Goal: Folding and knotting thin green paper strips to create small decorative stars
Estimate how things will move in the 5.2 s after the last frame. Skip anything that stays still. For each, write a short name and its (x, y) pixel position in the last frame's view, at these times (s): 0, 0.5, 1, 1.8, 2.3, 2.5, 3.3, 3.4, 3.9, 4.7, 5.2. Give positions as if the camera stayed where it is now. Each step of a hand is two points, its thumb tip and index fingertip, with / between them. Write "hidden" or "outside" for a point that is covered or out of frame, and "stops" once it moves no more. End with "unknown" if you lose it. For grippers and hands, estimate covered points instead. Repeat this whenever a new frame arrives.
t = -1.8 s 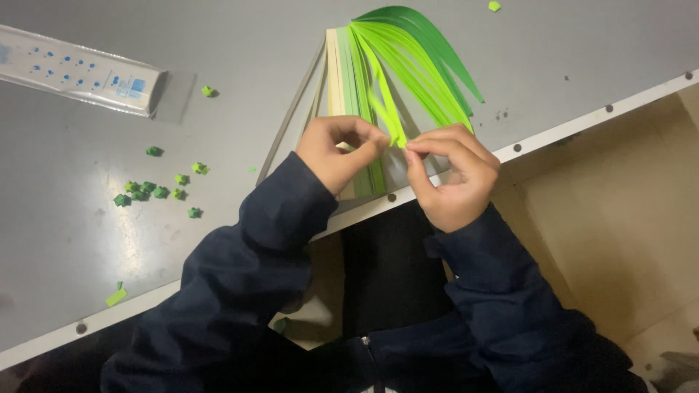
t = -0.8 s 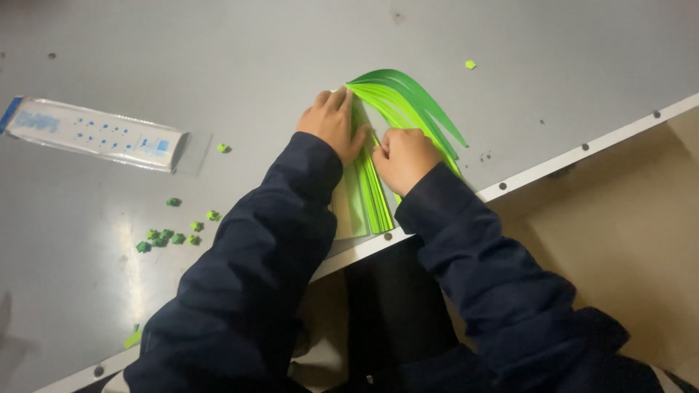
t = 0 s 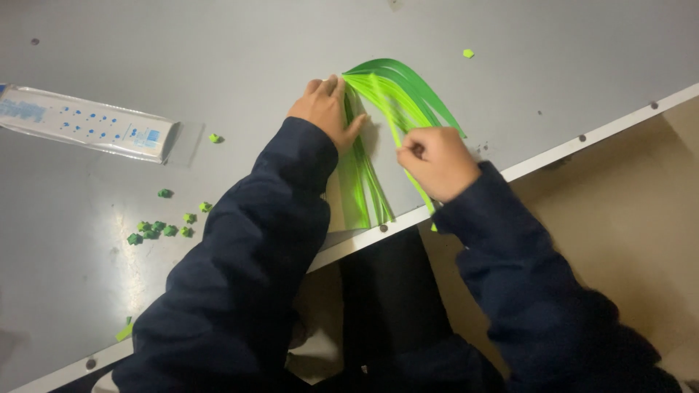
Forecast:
lime green paper strip: (401, 153) (429, 333) outside outside outside outside outside outside outside outside outside
left hand: (361, 118)/(339, 77) (405, 288)/(414, 255) outside/(342, 372) outside outside outside outside outside outside outside outside
right hand: (402, 154)/(408, 162) (421, 302)/(415, 318) outside/(390, 363) outside outside outside outside outside outside outside outside

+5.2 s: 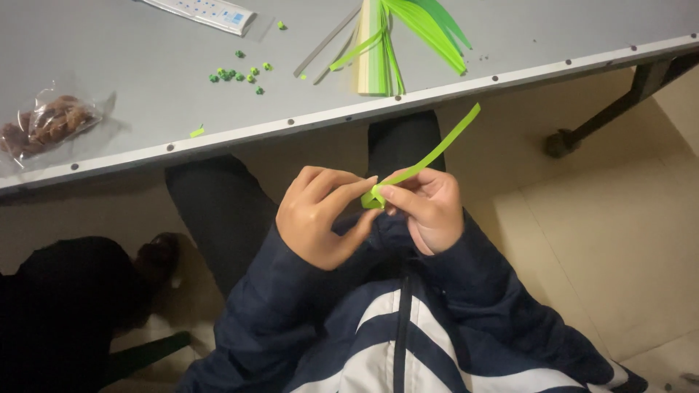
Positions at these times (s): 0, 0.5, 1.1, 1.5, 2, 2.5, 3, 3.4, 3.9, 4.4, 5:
lime green paper strip: (398, 180) (396, 185) (387, 187) (373, 175) (374, 177) (360, 167) (367, 167) (370, 170) (365, 174) (362, 174) (349, 180)
left hand: (376, 208)/(375, 184) (370, 198)/(368, 193) (365, 201)/(358, 205) (361, 196)/(359, 202) (359, 193)/(359, 203) (355, 173)/(359, 186) (367, 182)/(367, 190) (362, 179)/(362, 183) (364, 180)/(365, 180) (369, 187)/(365, 179) (374, 184)/(370, 185)
right hand: (379, 190)/(383, 182) (374, 198)/(377, 191) (369, 203)/(371, 194) (370, 209)/(372, 185) (365, 213)/(375, 176) (378, 189)/(381, 186) (381, 193)/(383, 190) (378, 194)/(380, 192) (376, 194)/(377, 194) stops

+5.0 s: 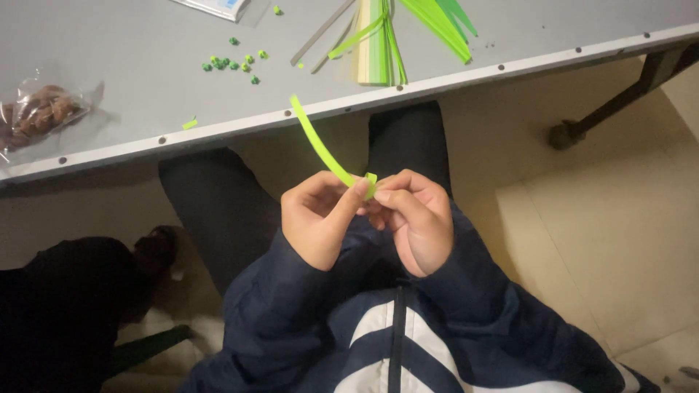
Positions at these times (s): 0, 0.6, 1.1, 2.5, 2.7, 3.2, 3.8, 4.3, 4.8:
lime green paper strip: (347, 178) (343, 177) (350, 188) (360, 175) (358, 177) (368, 174) (370, 165) (373, 171) (368, 174)
left hand: (374, 183)/(370, 184) (367, 184)/(358, 177) (364, 194)/(356, 190) (366, 188)/(364, 189) (360, 186)/(360, 188) (360, 190)/(352, 192) (357, 194)/(349, 196) (359, 202)/(351, 205) (356, 200)/(346, 200)
right hand: (376, 194)/(376, 198) (385, 186)/(378, 188) (371, 201)/(372, 200) (375, 191)/(372, 191) (383, 187)/(376, 194) (369, 172)/(369, 184) (359, 178)/(373, 188) (364, 163)/(380, 175) (357, 191)/(361, 197)

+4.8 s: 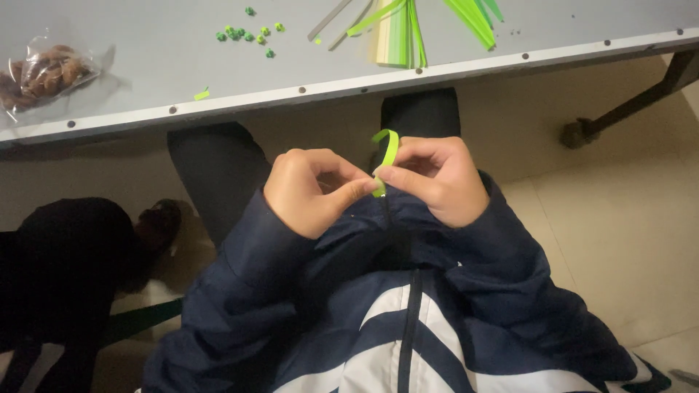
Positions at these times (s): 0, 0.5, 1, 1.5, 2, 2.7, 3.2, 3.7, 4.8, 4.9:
lime green paper strip: (390, 156) (395, 154) (396, 153) (389, 160) (391, 162) (383, 167) (380, 171) (386, 163) (377, 164) (374, 161)
left hand: (375, 182)/(365, 181) (379, 184)/(369, 184) (378, 188)/(371, 189) (379, 188)/(371, 187) (385, 189)/(378, 190) (384, 190)/(371, 199) (385, 190)/(374, 194) (391, 200)/(377, 206) (384, 179)/(378, 167) (383, 178)/(378, 169)
right hand: (377, 173)/(381, 179) (380, 168)/(386, 178) (382, 166)/(395, 180) (380, 177)/(391, 186) (385, 172)/(393, 186) (390, 167)/(390, 184) (394, 177)/(385, 182) (386, 183)/(393, 193) (389, 183)/(385, 177) (388, 185)/(384, 178)

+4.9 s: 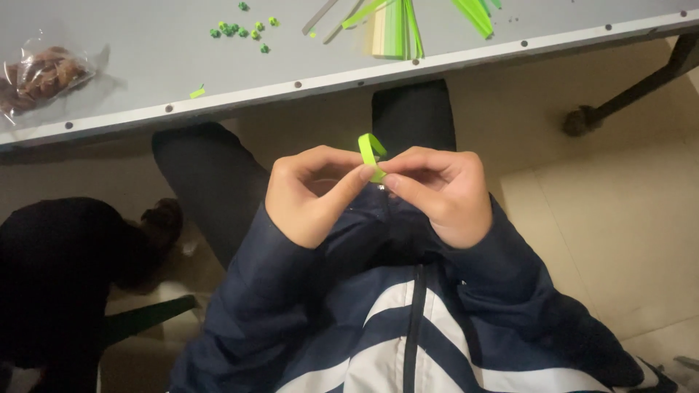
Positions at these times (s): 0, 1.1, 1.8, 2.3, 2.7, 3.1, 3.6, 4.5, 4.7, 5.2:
lime green paper strip: (368, 155) (357, 152) (357, 158) (372, 159) (375, 160) (376, 158) (358, 153) (367, 158) (379, 166) (382, 159)
left hand: (377, 172)/(372, 163) (367, 164)/(366, 167) (375, 176)/(372, 176) (387, 192)/(378, 192) (390, 194)/(383, 195) (393, 195)/(385, 193) (377, 173)/(375, 174) (387, 183)/(382, 178) (390, 193)/(383, 188) (393, 195)/(388, 190)
right hand: (383, 179)/(379, 172) (381, 183)/(377, 176) (380, 183)/(377, 174) (373, 173)/(371, 173) (377, 172)/(379, 179) (378, 172)/(379, 178) (387, 174)/(381, 169) (401, 165)/(391, 177) (390, 169)/(387, 179) (385, 172)/(384, 183)

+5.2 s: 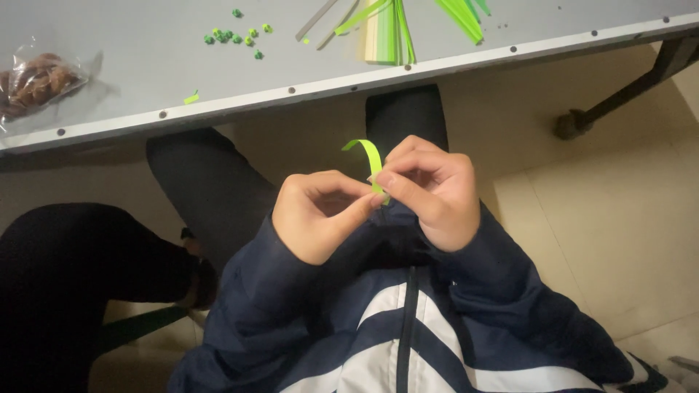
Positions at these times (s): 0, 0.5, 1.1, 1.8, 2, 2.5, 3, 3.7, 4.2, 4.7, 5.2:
lime green paper strip: (375, 163) (369, 163) (365, 164) (362, 165) (366, 165) (369, 162) (363, 168) (401, 229) (405, 228) (420, 233) (408, 237)
left hand: (386, 198)/(381, 193) (387, 196)/(379, 193) (380, 189)/(375, 181) (370, 187)/(371, 183) (373, 193)/(373, 187) (372, 196)/(374, 188) (376, 205)/(369, 192) (340, 168)/(355, 172) (365, 184)/(377, 174) (373, 201)/(377, 183) (363, 186)/(369, 179)
right hand: (378, 175)/(377, 186) (386, 167)/(379, 183) (373, 182)/(378, 188) (376, 195)/(381, 192) (376, 199)/(385, 194) (377, 199)/(389, 196) (375, 195)/(390, 192) (439, 179)/(399, 189) (375, 195)/(387, 185) (376, 186)/(381, 187) (370, 193)/(375, 196)

